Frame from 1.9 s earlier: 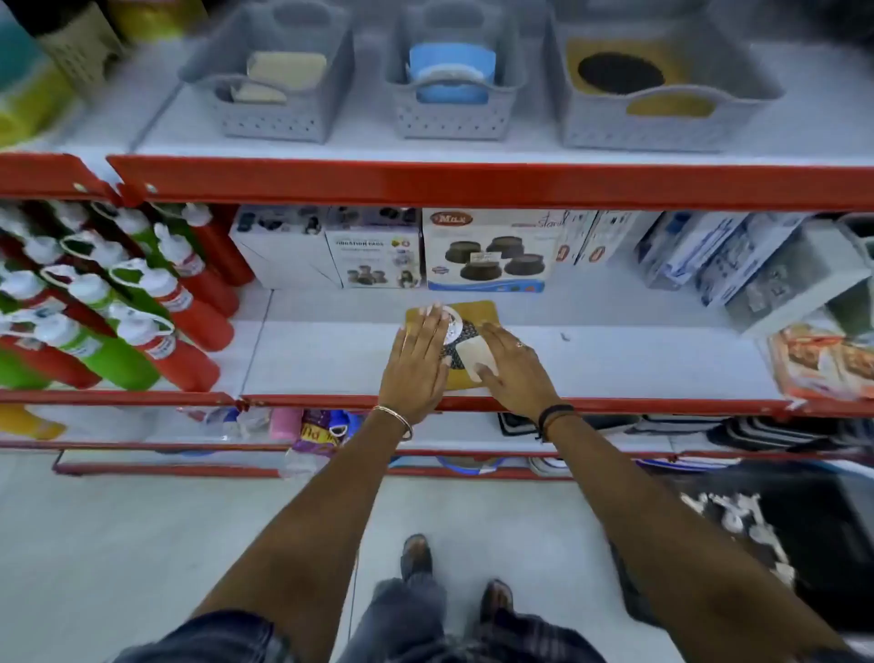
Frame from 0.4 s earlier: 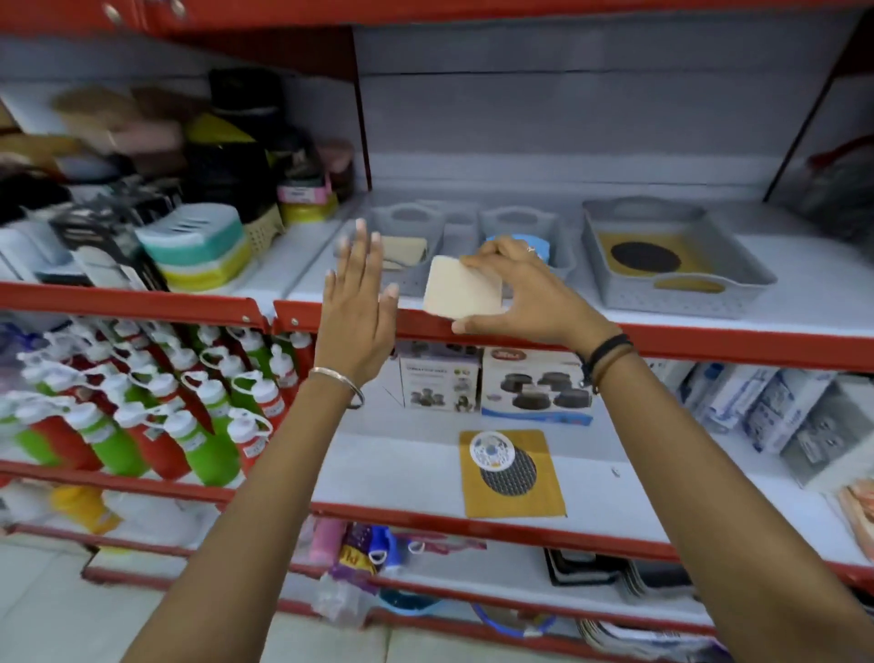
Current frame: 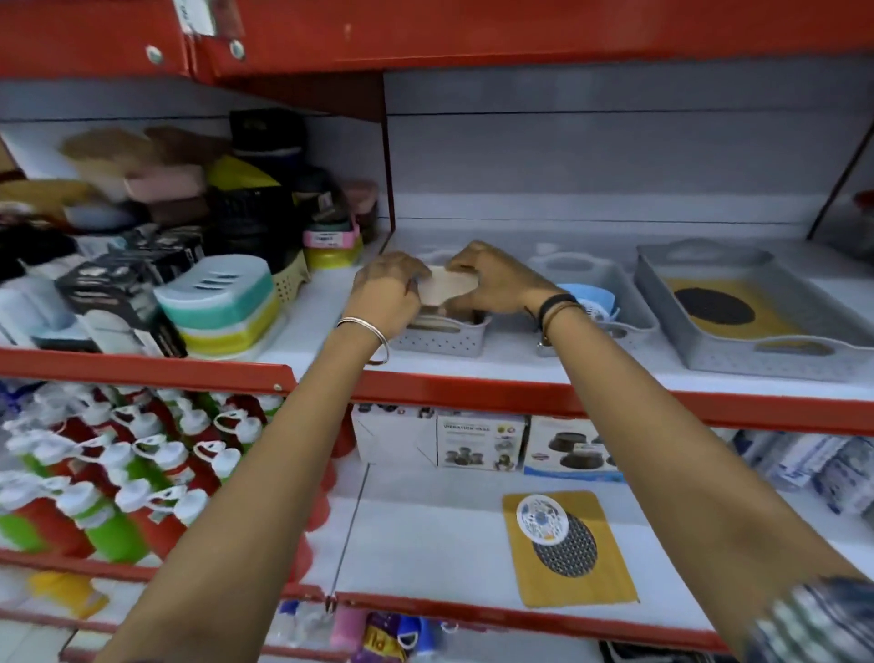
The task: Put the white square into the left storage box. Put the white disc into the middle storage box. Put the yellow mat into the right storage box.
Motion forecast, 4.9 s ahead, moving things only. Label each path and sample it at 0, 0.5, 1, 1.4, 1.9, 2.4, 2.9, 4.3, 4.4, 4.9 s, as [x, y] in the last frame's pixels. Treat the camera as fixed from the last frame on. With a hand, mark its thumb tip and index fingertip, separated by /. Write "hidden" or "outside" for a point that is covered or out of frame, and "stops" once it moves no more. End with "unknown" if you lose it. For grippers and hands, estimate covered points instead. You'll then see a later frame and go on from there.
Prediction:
white square: [445, 286] [444, 306] stops
white perforated disc: [542, 519] [542, 519] [542, 519] [537, 518] [550, 535] [637, 453] [599, 284] hidden hidden hidden
yellow mat with black mesh circle: [568, 548] [568, 548] [568, 548] [568, 548] [568, 548] [568, 548] [568, 548] [563, 541] [565, 542] [601, 564]
left hand: [411, 280]/[423, 277] [413, 282]/[429, 277] [530, 509]/[529, 470] [522, 557]/[510, 517] [520, 554]/[510, 511] [580, 445]/[562, 380] [553, 301]/[581, 269] [539, 590]/[512, 578] [540, 579]/[514, 577] [559, 633]/[542, 622]
right hand: [443, 307]/[447, 271] [458, 281]/[461, 265] [579, 476]/[573, 464] [531, 546]/[555, 505] [542, 558]/[555, 518] [641, 507]/[635, 439] [587, 310]/[597, 274] [613, 591]/[631, 563] [612, 590]/[630, 570] [663, 617]/[682, 613]

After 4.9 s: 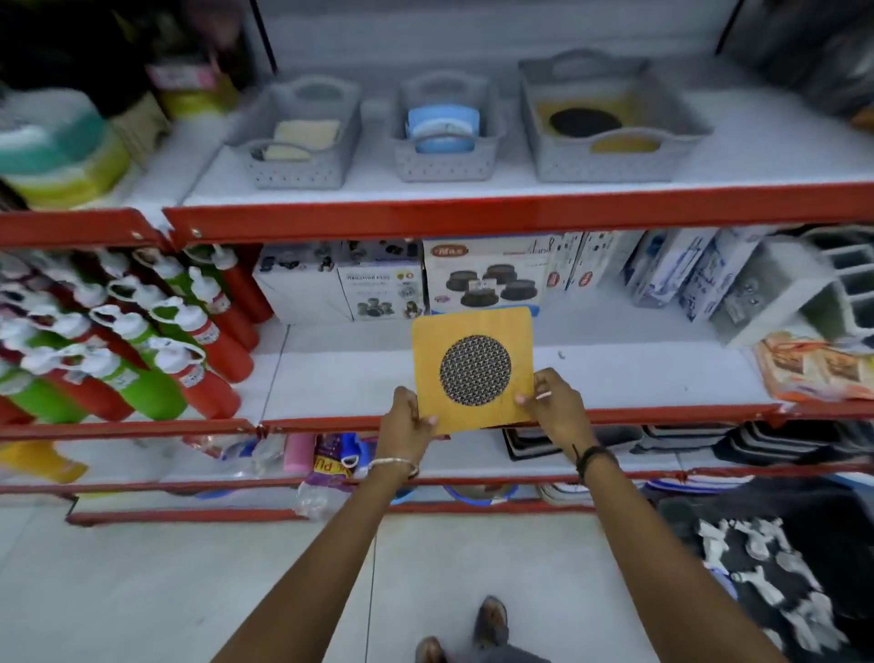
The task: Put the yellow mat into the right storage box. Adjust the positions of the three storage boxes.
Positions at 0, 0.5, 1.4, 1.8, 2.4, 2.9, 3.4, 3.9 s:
yellow mat with black mesh circle: [475, 369] [526, 143] [584, 131] [578, 123] [600, 125] stops
small gray storage basket: [445, 130] [445, 130] [445, 130] [445, 130] [449, 118] [445, 122] [441, 107] [441, 107]
left hand: [431, 417]/[414, 410] [456, 210]/[437, 153] [570, 149]/[583, 137] [563, 140]/[574, 130] [441, 141]/[445, 114] [425, 111]/[421, 102] [372, 53]/[391, 53] [249, 121]/[264, 103]
right hand: [516, 397]/[531, 392] [602, 186]/[619, 174] [614, 147]/[600, 130] [612, 132]/[592, 124] [480, 116]/[473, 84] [475, 100]/[470, 68] [480, 59]/[468, 50] [339, 105]/[328, 101]

